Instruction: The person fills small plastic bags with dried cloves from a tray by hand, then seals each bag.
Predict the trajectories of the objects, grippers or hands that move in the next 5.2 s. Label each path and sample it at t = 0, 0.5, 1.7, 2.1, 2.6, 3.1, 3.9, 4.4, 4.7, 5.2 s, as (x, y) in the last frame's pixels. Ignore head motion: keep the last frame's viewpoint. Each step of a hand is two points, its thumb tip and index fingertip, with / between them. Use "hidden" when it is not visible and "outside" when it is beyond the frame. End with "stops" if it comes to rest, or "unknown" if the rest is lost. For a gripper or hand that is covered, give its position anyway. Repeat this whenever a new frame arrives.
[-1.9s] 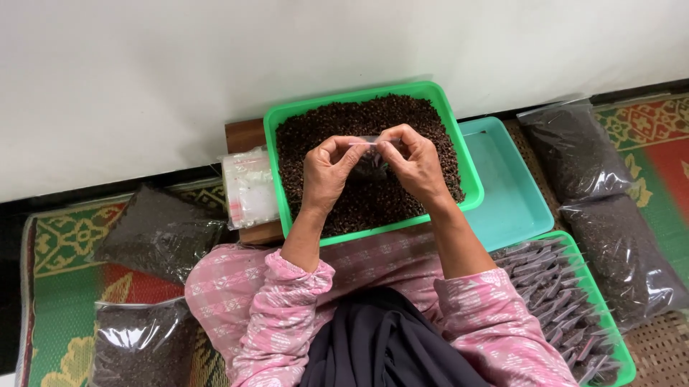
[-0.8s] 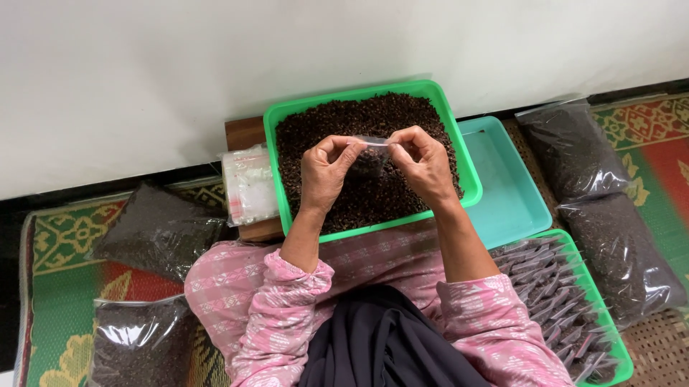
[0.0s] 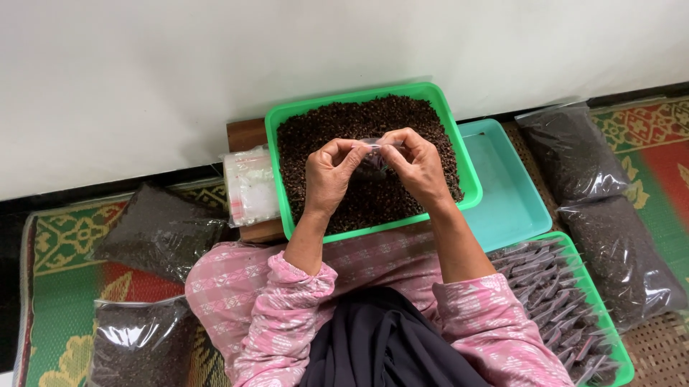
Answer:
small clear bag of cloves: (371, 159) (373, 161) (375, 163) (375, 165) (377, 168) (500, 118) (458, 116) (458, 102) (462, 97) (461, 114)
left hand: (366, 150)/(364, 148) (370, 153)/(368, 146) (367, 150)/(365, 149) (369, 151)/(366, 152) (371, 151)/(373, 154) (385, 209)/(368, 164) (367, 211)/(357, 172) stops
right hand: (381, 150)/(381, 149) (378, 150)/(379, 148) (391, 154)/(388, 150) (379, 155)/(379, 151) (381, 152)/(381, 151) (500, 117)/(504, 112) (443, 155)/(441, 153) (430, 150)/(432, 144) (428, 151)/(427, 145) (434, 157)/(448, 147)

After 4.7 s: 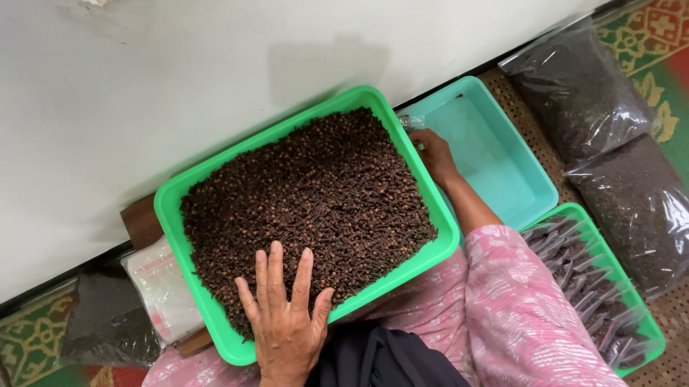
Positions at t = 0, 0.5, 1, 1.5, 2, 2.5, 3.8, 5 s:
small clear bag of cloves: (413, 133) (423, 141) (423, 145) (428, 153) (467, 166) (467, 166) (433, 143) (425, 143)
right hand: (411, 150)/(407, 144) (420, 154)/(436, 133) (415, 157)/(424, 134) (416, 169)/(421, 147) (417, 207)/(419, 192) (425, 198)/(426, 180) (420, 160)/(426, 127) (423, 157)/(427, 145)

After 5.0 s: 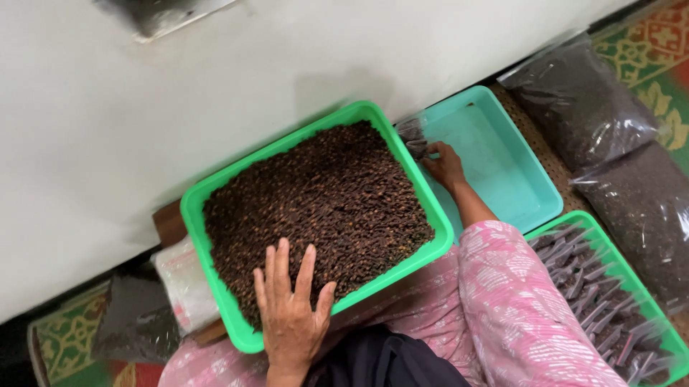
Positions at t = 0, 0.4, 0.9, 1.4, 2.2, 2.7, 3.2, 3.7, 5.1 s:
small clear zip bag: hidden hidden hidden hidden hidden (184, 248) (193, 240) (191, 256) (257, 269)
left hand: (334, 286)/(310, 250) (340, 273)/(305, 238) (172, 282)/(136, 279) (198, 237)/(178, 248) (172, 243)/(169, 235) (179, 250)/(135, 232) (190, 242)/(183, 236) (170, 248)/(177, 242) (261, 258)/(248, 254)
right hand: (426, 163)/(430, 152) (464, 134)/(467, 117) (321, 225)/(306, 221) (322, 221)/(309, 216) (323, 220)/(312, 213) (324, 220)/(313, 214) (324, 219)/(311, 212) (324, 219)/(313, 213) (275, 260)/(273, 254)

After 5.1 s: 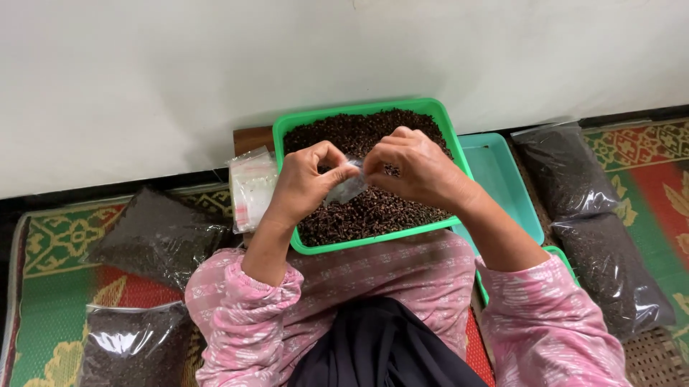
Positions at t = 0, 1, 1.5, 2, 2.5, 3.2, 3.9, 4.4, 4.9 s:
small clear zip bag: (350, 184) (372, 131) (373, 162) (363, 170) (355, 156) (361, 158) (369, 153) (359, 154) (366, 158)
left hand: (359, 174)/(345, 172) (350, 150)/(357, 147) (407, 187)/(354, 113) (393, 176)/(363, 163) (381, 159)/(357, 147) (385, 162)/(360, 149) (386, 159)/(363, 147) (381, 155)/(358, 146) (388, 158)/(362, 148)
right hand: (368, 180)/(370, 174) (397, 147)/(397, 143) (384, 173)/(368, 133) (370, 181)/(341, 145) (450, 161)/(432, 128) (401, 179)/(396, 148) (378, 152)/(371, 143) (452, 187)/(442, 152) (431, 212)/(429, 175)

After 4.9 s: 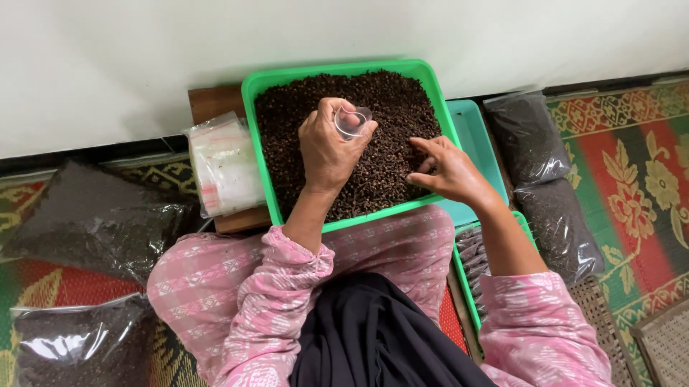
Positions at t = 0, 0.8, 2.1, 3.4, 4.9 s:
right hand: (412, 184)/(411, 144) (388, 142)/(380, 127) (370, 165)/(364, 134) (408, 141)/(391, 101) (364, 124)/(352, 102)

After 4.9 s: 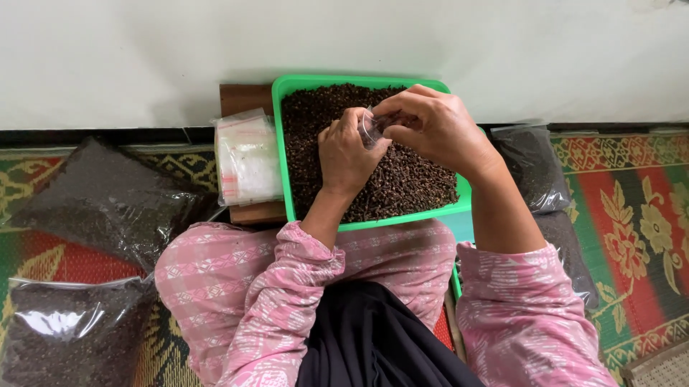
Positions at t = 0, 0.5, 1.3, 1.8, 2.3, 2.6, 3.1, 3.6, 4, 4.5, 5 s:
right hand: (388, 130)/(380, 110) (378, 169)/(381, 145) (403, 129)/(398, 116) (426, 141)/(411, 120) (407, 169)/(394, 150) (409, 154)/(401, 142) (400, 121)/(386, 102) (408, 197)/(409, 157) (393, 173)/(388, 146) (402, 134)/(398, 119) (394, 156)/(388, 133)

